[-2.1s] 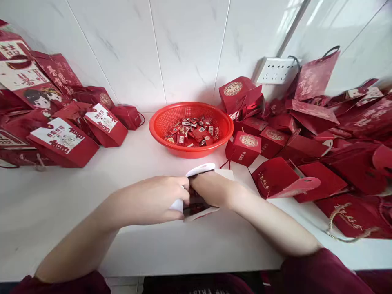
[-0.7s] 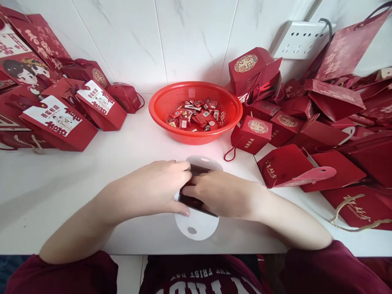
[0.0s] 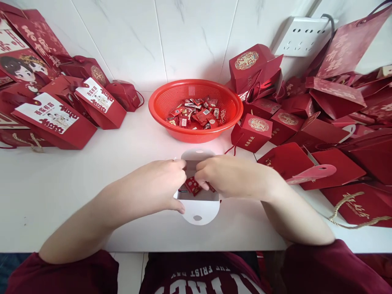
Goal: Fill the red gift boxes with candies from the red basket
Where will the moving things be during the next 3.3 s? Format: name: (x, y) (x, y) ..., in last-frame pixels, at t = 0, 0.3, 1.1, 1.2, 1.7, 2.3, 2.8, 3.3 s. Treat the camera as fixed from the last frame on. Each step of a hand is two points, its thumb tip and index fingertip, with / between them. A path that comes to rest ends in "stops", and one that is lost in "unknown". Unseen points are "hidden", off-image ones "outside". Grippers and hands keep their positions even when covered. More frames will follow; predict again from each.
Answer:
red gift box with gold emblem and cord handles: (202, 193) (203, 191) (202, 170) (204, 167) (207, 170) (205, 171) (204, 169) (201, 172)
small dark red wrapped candy: (210, 187) (213, 168) (213, 162) (213, 162) (213, 162) hidden hidden hidden
right hand: (210, 183)/(211, 194) (222, 163)/(222, 181) (234, 154)/(219, 158) (240, 147)/(221, 150) (229, 147)/(229, 155) (224, 164)/(219, 160) (227, 160)/(211, 147) (213, 152)/(203, 143)

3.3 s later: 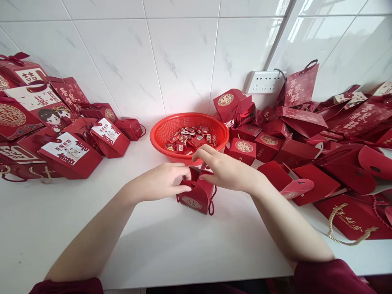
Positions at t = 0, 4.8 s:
red gift box with gold emblem and cord handles: (197, 193) (124, 119)
left hand: (191, 187)/(187, 188) (176, 141)/(181, 136)
right hand: (206, 174)/(197, 168) (383, 75)/outside

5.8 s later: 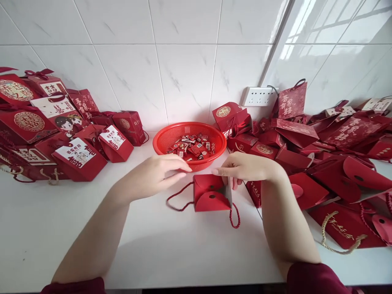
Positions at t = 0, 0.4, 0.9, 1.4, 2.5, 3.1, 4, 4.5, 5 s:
red gift box with gold emblem and cord handles: (212, 193) (196, 200) (199, 197) (194, 200) (182, 197) (180, 198) (180, 197) (184, 189) (181, 185)
left hand: (186, 175)/(193, 174) (191, 201)/(195, 192) (186, 208)/(193, 202) (185, 204)/(195, 199) (168, 180)/(164, 181) (169, 188)/(160, 198) (174, 208)/(178, 203) (180, 205)/(181, 197) (162, 177)/(161, 178)
right hand: (213, 176)/(230, 186) (208, 182)/(206, 184) (215, 181)/(219, 184) (202, 183)/(204, 188) (199, 198)/(197, 202) (199, 201)/(196, 208) (201, 197)/(197, 205) (202, 183)/(196, 188) (202, 174)/(203, 171)

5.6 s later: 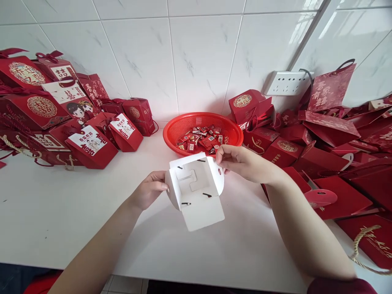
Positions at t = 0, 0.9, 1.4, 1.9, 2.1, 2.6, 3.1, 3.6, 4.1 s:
red gift box with gold emblem and cord handles: (195, 185) (194, 182) (197, 184) (204, 185) (208, 186) stops
large red candy packet with yellow characters: hidden hidden hidden (215, 123) (232, 118) (211, 140) (208, 155) (205, 152) (208, 159)
left hand: (168, 188)/(174, 186) (184, 207)/(192, 175) (188, 210)/(194, 173) unknown
right hand: (219, 164)/(220, 166) (204, 146)/(207, 143) (204, 144)/(205, 140) (222, 129)/(219, 129) (235, 128)/(225, 121) (219, 151)/(212, 147) (214, 148)/(214, 152) (213, 145)/(212, 145) (214, 156)/(206, 151)

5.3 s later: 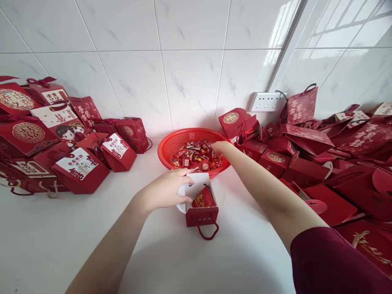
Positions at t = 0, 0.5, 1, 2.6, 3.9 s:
left hand: (192, 200)/(196, 188) (189, 210)/(196, 191) (188, 210)/(195, 192) (197, 194)/(198, 193) (182, 172)/(186, 169)

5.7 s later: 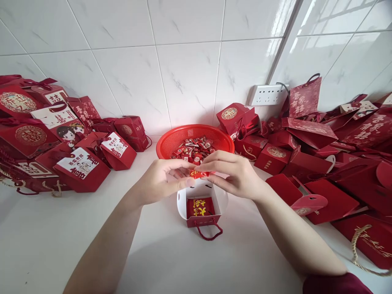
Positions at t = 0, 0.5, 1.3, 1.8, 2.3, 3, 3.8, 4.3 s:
small red candy with yellow lettering: (198, 173) (206, 170) (204, 211) stops
shiny red and gold wrapped candy: hidden hidden hidden hidden hidden (204, 146) (208, 170) (207, 179)
left hand: (197, 181)/(199, 172) (191, 172)/(192, 162) (187, 172)/(192, 171) (188, 172)/(192, 172) (188, 172)/(192, 172) (187, 171)/(192, 170) (202, 173)/(198, 183) (202, 179)/(196, 189)
right hand: (207, 177)/(197, 174) (209, 179)/(206, 173) (176, 145)/(172, 146) (198, 158)/(194, 157) (188, 157)/(188, 157) (206, 139)/(201, 143) (212, 190)/(200, 171) (206, 179)/(202, 181)

